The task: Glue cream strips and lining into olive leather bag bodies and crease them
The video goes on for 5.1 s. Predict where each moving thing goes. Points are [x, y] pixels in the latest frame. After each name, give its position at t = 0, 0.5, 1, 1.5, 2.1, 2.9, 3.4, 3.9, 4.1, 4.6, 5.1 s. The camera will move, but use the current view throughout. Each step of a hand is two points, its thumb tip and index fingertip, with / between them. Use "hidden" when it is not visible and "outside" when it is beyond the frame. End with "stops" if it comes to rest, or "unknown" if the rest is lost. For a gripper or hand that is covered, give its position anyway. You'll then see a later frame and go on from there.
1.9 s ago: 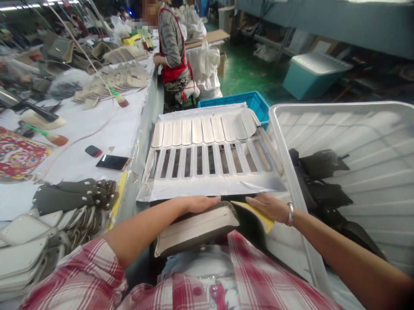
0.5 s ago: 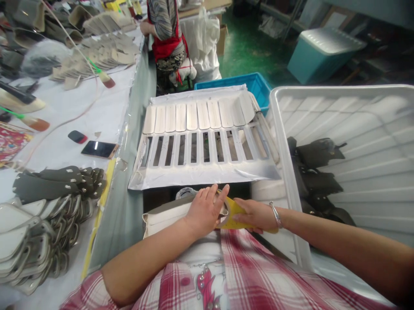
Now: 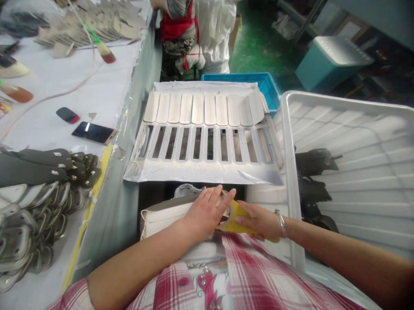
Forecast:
yellow plastic creasing tool: [242, 221] [231, 213] [280, 208] hidden hidden [220, 180] [259, 202] [211, 199] [189, 202] [147, 197] [138, 201]
olive leather bag body with cream bottom: [181, 217] [181, 218] [183, 220] [181, 215] [182, 216] [184, 215] [184, 219] [188, 228] [178, 224] [175, 219] [182, 215]
left hand: [221, 216]/[234, 192] [219, 218]/[229, 188] [219, 226]/[224, 195] [220, 224]/[224, 195] [222, 226]/[224, 195] [223, 222]/[225, 196] [220, 227]/[222, 197] [166, 224]/[165, 197] [117, 218]/[132, 202] [131, 225]/[148, 204] [128, 220]/[146, 227]
right hand: [233, 219]/[233, 214] [228, 214]/[233, 215] [264, 202]/[264, 196] unknown

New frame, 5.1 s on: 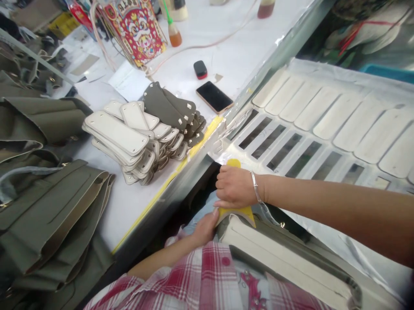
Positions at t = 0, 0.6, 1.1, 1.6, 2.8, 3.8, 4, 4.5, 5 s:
yellow plastic creasing tool: [235, 200] [250, 213] [327, 269] hidden [252, 301] [208, 263] [214, 263] [215, 263] [222, 268]
olive leather bag body with cream bottom: [285, 263] [295, 265] [284, 266] [274, 264] [282, 274] [286, 283] [292, 281] [301, 280] [304, 276]
left hand: [216, 209]/[220, 222] [230, 212]/[237, 217] [228, 202]/[244, 212] [237, 222]/[242, 220] [229, 225]/[243, 217] [215, 212]/[241, 223] [226, 215]/[243, 219] [229, 216]/[244, 217] [238, 215]/[245, 217]
right hand: [214, 206]/[225, 197] [227, 208]/[239, 206] [308, 236]/[319, 255] unknown

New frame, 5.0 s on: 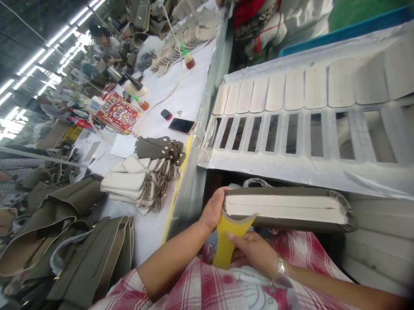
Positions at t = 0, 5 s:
yellow plastic creasing tool: [228, 237] [363, 178]
olive leather bag body with cream bottom: [287, 209] [258, 189]
left hand: [221, 190]/[232, 192] [190, 217]/[204, 225]
right hand: [224, 234]/[223, 243] [281, 254]/[275, 247]

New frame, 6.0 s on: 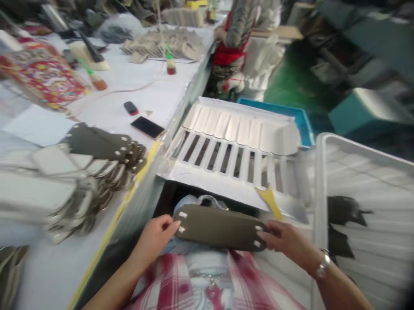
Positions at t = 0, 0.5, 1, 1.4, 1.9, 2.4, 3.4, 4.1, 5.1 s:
olive leather base panel with white tabs: [220, 228] [223, 228] [233, 229] [226, 230] [228, 229] [228, 231] [230, 229] [218, 227] [216, 227]
left hand: [180, 222]/[173, 233] [185, 223]/[174, 236] [214, 227]/[208, 210] [261, 255]/[264, 222] [262, 253]/[264, 224] [263, 253]/[264, 224] [188, 222]/[185, 219] [178, 218]/[172, 225] [176, 221]/[173, 207]
right hand: [261, 234]/[270, 243] [267, 231]/[273, 241] [266, 231]/[272, 241] [268, 233]/[275, 243] [269, 234]/[276, 243] [269, 235]/[275, 243] [248, 230]/[251, 214] [189, 236]/[187, 206] [197, 233]/[196, 202]

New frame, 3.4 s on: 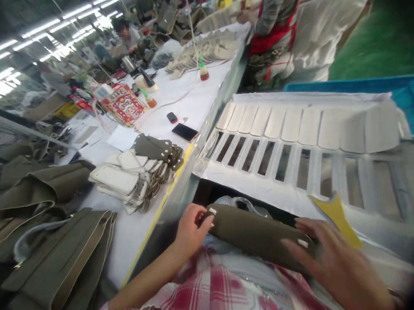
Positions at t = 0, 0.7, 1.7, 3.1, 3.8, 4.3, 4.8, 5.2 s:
olive leather bag body with cream bottom: [249, 208] hidden hidden [243, 245] hidden hidden hidden [245, 248]
olive leather base panel with white tabs: [260, 236] [246, 231] [244, 231] [249, 235] [244, 228] [251, 237] [255, 240] [261, 241]
left hand: [215, 220]/[212, 217] [206, 215]/[201, 221] [205, 217]/[202, 204] [230, 250]/[239, 231] [216, 241]/[225, 225] [292, 281]/[302, 262] [285, 282]/[306, 264] [230, 259]/[233, 232]
right hand: [284, 242]/[291, 225] [217, 235]/[216, 205] [225, 233]/[224, 202] [265, 268]/[256, 235] [251, 256]/[239, 231] [359, 270]/[343, 255] [320, 263]/[308, 240] [310, 258]/[299, 234]

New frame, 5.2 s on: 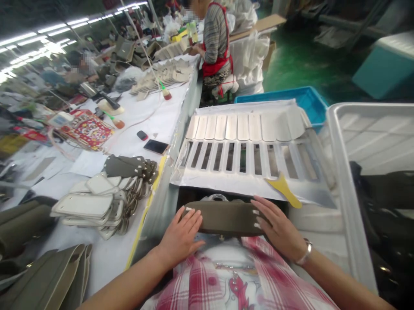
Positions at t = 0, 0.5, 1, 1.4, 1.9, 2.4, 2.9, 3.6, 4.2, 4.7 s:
olive leather bag body with cream bottom: [223, 234] [217, 234] hidden hidden hidden hidden hidden hidden [218, 224] [222, 225]
olive leather base panel with white tabs: [225, 218] [218, 217] [218, 218] [213, 215] [212, 213] [210, 215] [213, 214] [229, 218] [219, 214] [221, 211]
left hand: [205, 242]/[205, 219] [192, 235]/[195, 217] [189, 228]/[182, 200] [180, 217]/[181, 200] [182, 210]/[184, 201] [181, 213]/[186, 202] [184, 216]/[187, 202] [230, 234]/[230, 200] [217, 205]/[216, 188] [213, 202]/[210, 187]
right hand: [257, 218]/[248, 204] [239, 232]/[233, 216] [211, 232]/[198, 221] [199, 238]/[188, 216] [190, 228]/[189, 202] [182, 222]/[186, 206] [207, 226]/[206, 204] [234, 231]/[233, 206] [226, 203]/[233, 202] [228, 203]/[229, 186]

